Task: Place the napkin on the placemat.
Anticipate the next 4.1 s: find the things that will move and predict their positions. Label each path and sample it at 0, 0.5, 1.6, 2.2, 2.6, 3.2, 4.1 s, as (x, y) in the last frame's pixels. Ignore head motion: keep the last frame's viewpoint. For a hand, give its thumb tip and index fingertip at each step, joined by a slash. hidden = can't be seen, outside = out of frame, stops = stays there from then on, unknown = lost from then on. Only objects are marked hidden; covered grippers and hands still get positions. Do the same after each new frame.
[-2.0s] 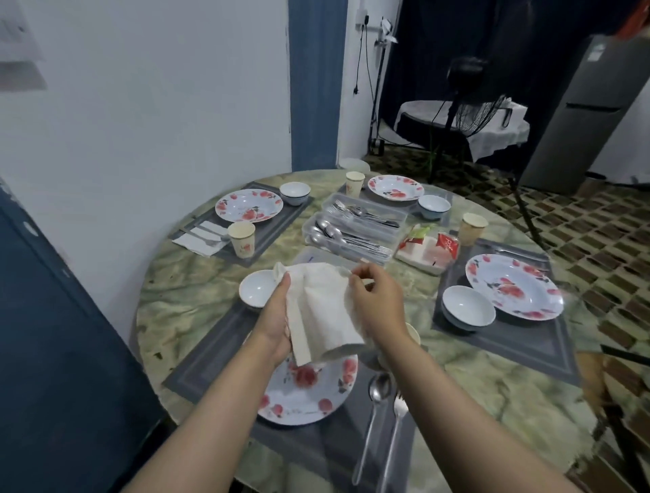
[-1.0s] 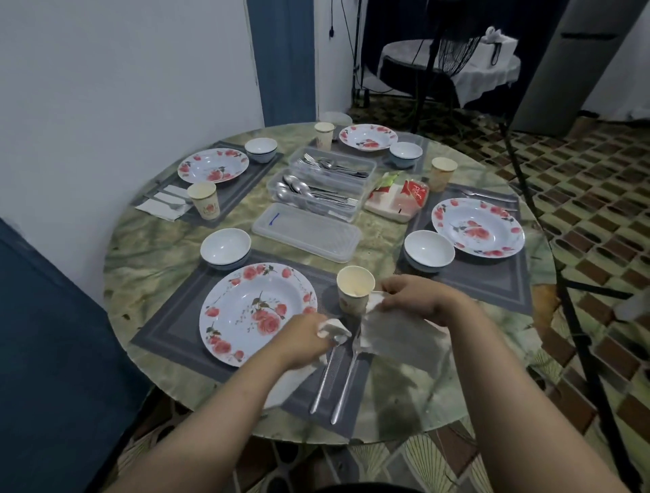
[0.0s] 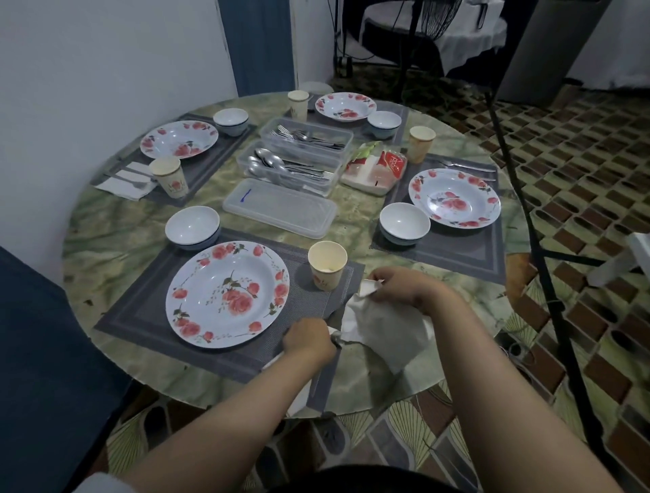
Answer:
stack of white napkins: (297, 384) (229, 328) (246, 349) (258, 358) (279, 379) (278, 394) (275, 397)
white paper napkin: (388, 328) (331, 358) (309, 335) (319, 342) stops
metal spoon: (333, 317) (266, 296) (275, 299) (300, 310) (303, 331) (308, 327) (306, 324)
metal fork: (338, 320) (270, 300) (276, 310) (304, 312) (325, 343) (324, 351) (318, 347)
left hand: (325, 341)/(318, 332) (277, 295)/(278, 288) (285, 294)/(282, 292) (311, 311)/(307, 305) (312, 328)/(311, 328) (308, 327)/(299, 318) (300, 329)/(297, 318)
right hand: (372, 296)/(367, 292) (324, 322)/(322, 319) (303, 340)/(304, 312) (320, 287)/(318, 289) (339, 316)/(344, 314) (337, 322)/(345, 317) (339, 310)/(343, 320)

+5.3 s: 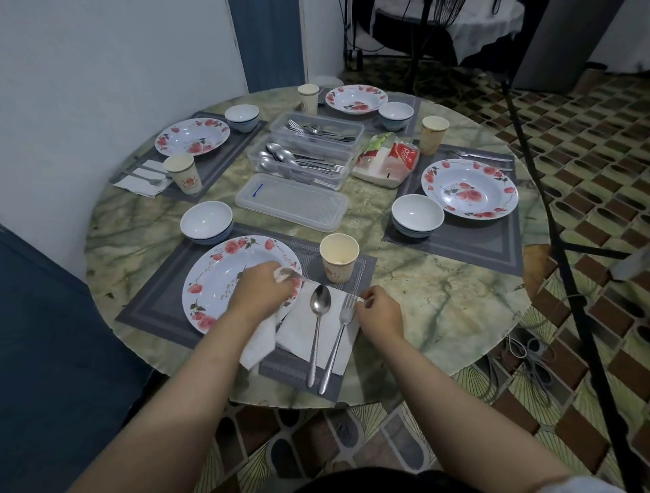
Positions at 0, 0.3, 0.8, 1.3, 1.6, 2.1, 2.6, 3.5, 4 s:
stack of white napkins: (261, 337) (265, 368) (239, 376) (236, 371) (234, 370) (232, 375) (234, 365) (415, 229) (542, 172)
white paper napkin: (320, 327) (327, 328) (310, 324) (308, 322) (318, 324) (322, 325) (319, 324) (334, 320) (334, 320)
metal fork: (338, 341) (338, 341) (332, 356) (331, 357) (338, 341) (333, 335) stops
left hand: (289, 278)/(286, 288) (311, 323)/(306, 329) (291, 352)/(293, 341) (294, 348)/(290, 339) (297, 355)/(291, 344) (297, 353)/(290, 343) (308, 344)/(303, 331) (398, 149)/(406, 182) (532, 129)/(511, 133)
right hand: (363, 304)/(363, 300) (364, 303)/(366, 294) (313, 335)/(316, 309) (306, 333)/(318, 313) (347, 317)/(356, 298) (360, 319)/(365, 301) (334, 326)/(348, 305) (447, 169)/(419, 202) (564, 132)/(559, 123)

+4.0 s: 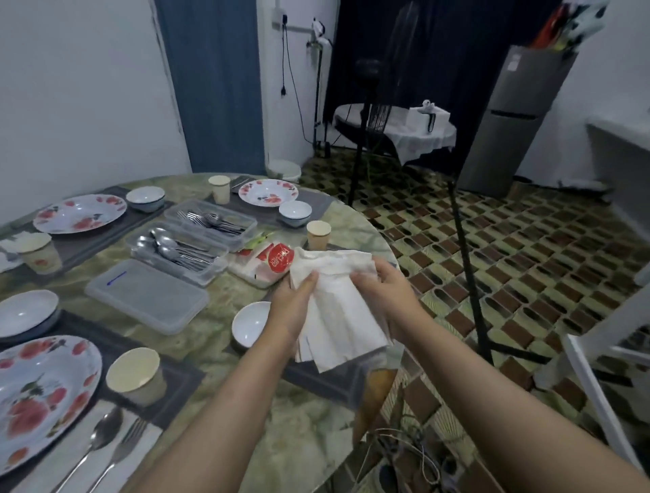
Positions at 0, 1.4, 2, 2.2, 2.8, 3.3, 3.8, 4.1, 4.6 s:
stack of white napkins: (335, 310) (364, 241) (375, 259) (374, 262) (357, 275) (390, 279) (387, 291) (386, 293) (382, 294)
white paper napkin: hidden hidden hidden hidden (379, 232) (397, 236) (385, 243) (379, 251) (385, 252)
metal spoon: (362, 267) (362, 267) (362, 267) (362, 267) (362, 267) (362, 267) (348, 264) (346, 266) (355, 261)
left hand: (319, 268)/(316, 264) (339, 221)/(336, 219) (353, 225)/(340, 246) (341, 238)/(349, 244) (334, 253)/(332, 255) (372, 241)/(367, 258) (363, 275)/(355, 277) (363, 280)/(358, 282) (364, 279)/(351, 277)
right hand: (354, 273)/(351, 263) (360, 207)/(345, 201) (364, 235)/(360, 231) (362, 238)/(364, 234) (373, 201)/(377, 210) (374, 221)/(382, 223) (361, 222)/(368, 228) (367, 232)/(365, 234) (372, 235)/(372, 238)

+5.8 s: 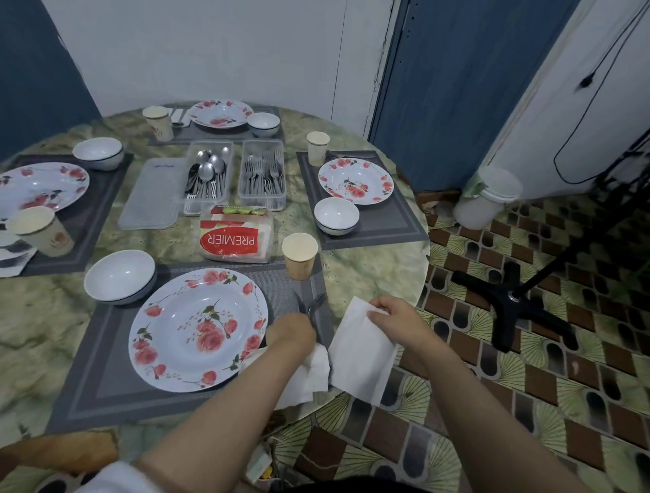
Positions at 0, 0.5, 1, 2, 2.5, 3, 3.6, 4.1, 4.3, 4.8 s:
stack of white napkins: (303, 376) (232, 348) (217, 356) (218, 355) (224, 356) (222, 360) (223, 360) (225, 363) (227, 363) (276, 364)
white paper napkin: (363, 351) (306, 333) (304, 333) (307, 336) (309, 340) (307, 337) (306, 333) (300, 323) (300, 326) (310, 327)
metal spoon: (308, 313) (187, 259) (166, 267) (172, 271) (182, 272) (183, 276) (188, 277) (194, 280) (200, 277) (290, 268)
metal fork: (312, 315) (224, 275) (213, 280) (203, 286) (209, 288) (208, 291) (212, 291) (217, 293) (222, 291) (306, 315)
left hand: (304, 325)/(298, 329) (239, 276)/(244, 291) (221, 288)/(232, 295) (211, 286)/(222, 290) (218, 289)/(227, 299) (216, 292)/(227, 302) (222, 295)/(229, 306) (226, 296)/(232, 309) (232, 293)/(237, 309) (299, 294)/(303, 308)
right hand: (371, 311)/(367, 314) (294, 293)/(293, 292) (292, 323)/(298, 303) (281, 308)/(277, 304) (288, 311)/(283, 309) (288, 294)/(284, 300) (291, 316)/(289, 310) (318, 319)/(325, 308) (321, 318)/(326, 310) (298, 266)/(292, 276)

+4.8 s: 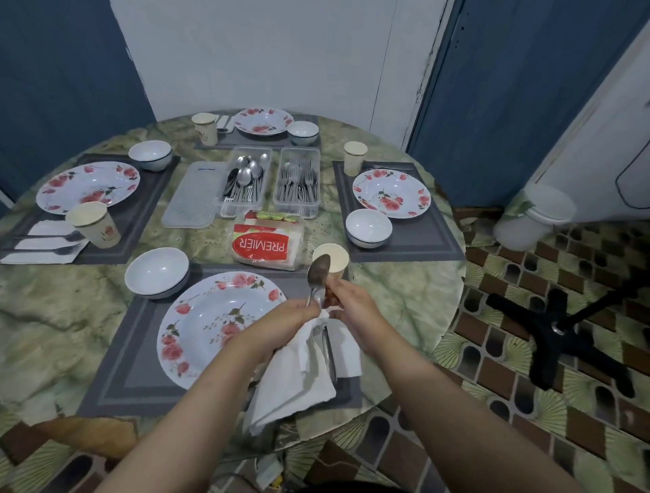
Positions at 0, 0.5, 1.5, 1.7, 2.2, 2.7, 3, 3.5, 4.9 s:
stack of white napkins: (292, 378) (322, 393) (320, 404) (315, 405) (321, 397) (304, 287) (307, 260) (390, 210) (418, 180)
metal spoon: (315, 283) (317, 306) (310, 330) (311, 329) (316, 324) (310, 349) stops
metal fork: (327, 330) (356, 333) (337, 340) (336, 343) (337, 335) (332, 345) stops
left hand: (322, 307)/(325, 322) (317, 322)/(324, 334) (313, 341)/(309, 346) (311, 338)/(309, 340) (319, 328)/(318, 331) (269, 257)/(278, 258) (282, 239)/(283, 234) (368, 192)/(354, 184) (401, 161)/(390, 157)
right hand: (324, 278)/(316, 288) (359, 304)/(355, 303) (340, 316)/(340, 313) (340, 314)/(339, 310) (340, 315)/(341, 312) (351, 273)/(348, 277) (321, 221)/(314, 236) (406, 190)/(407, 186) (424, 144)/(422, 147)

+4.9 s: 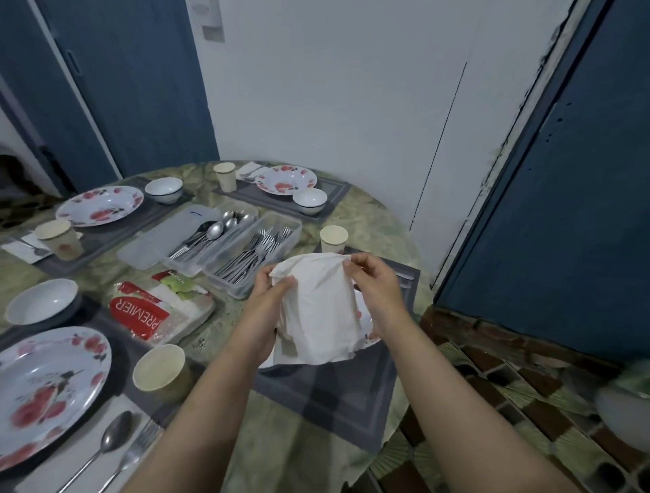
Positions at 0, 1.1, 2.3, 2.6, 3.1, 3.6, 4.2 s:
stack of white napkins: (315, 310) (379, 296) (366, 294) (382, 293) (362, 306) (370, 301) (396, 280)
white paper napkin: hidden hidden (405, 249) (423, 257) (423, 249) (428, 251) (417, 258)
metal spoon: (377, 271) (377, 271) (377, 271) (377, 271) (375, 274) (380, 259) (375, 233)
metal fork: (402, 275) (402, 275) (402, 275) (402, 275) (381, 265) (398, 271) (379, 233)
left hand: (293, 278)/(289, 267) (344, 258)/(336, 267) (353, 240)/(361, 255) (373, 255)/(376, 261) (375, 267)/(370, 269) (375, 267)/(366, 266) (382, 242)/(386, 248)
right hand: (347, 264)/(344, 267) (378, 245)/(383, 259) (421, 229)/(422, 227) (401, 228)/(408, 240) (380, 255)/(383, 257) (385, 257)/(389, 260) (380, 240)/(380, 244)

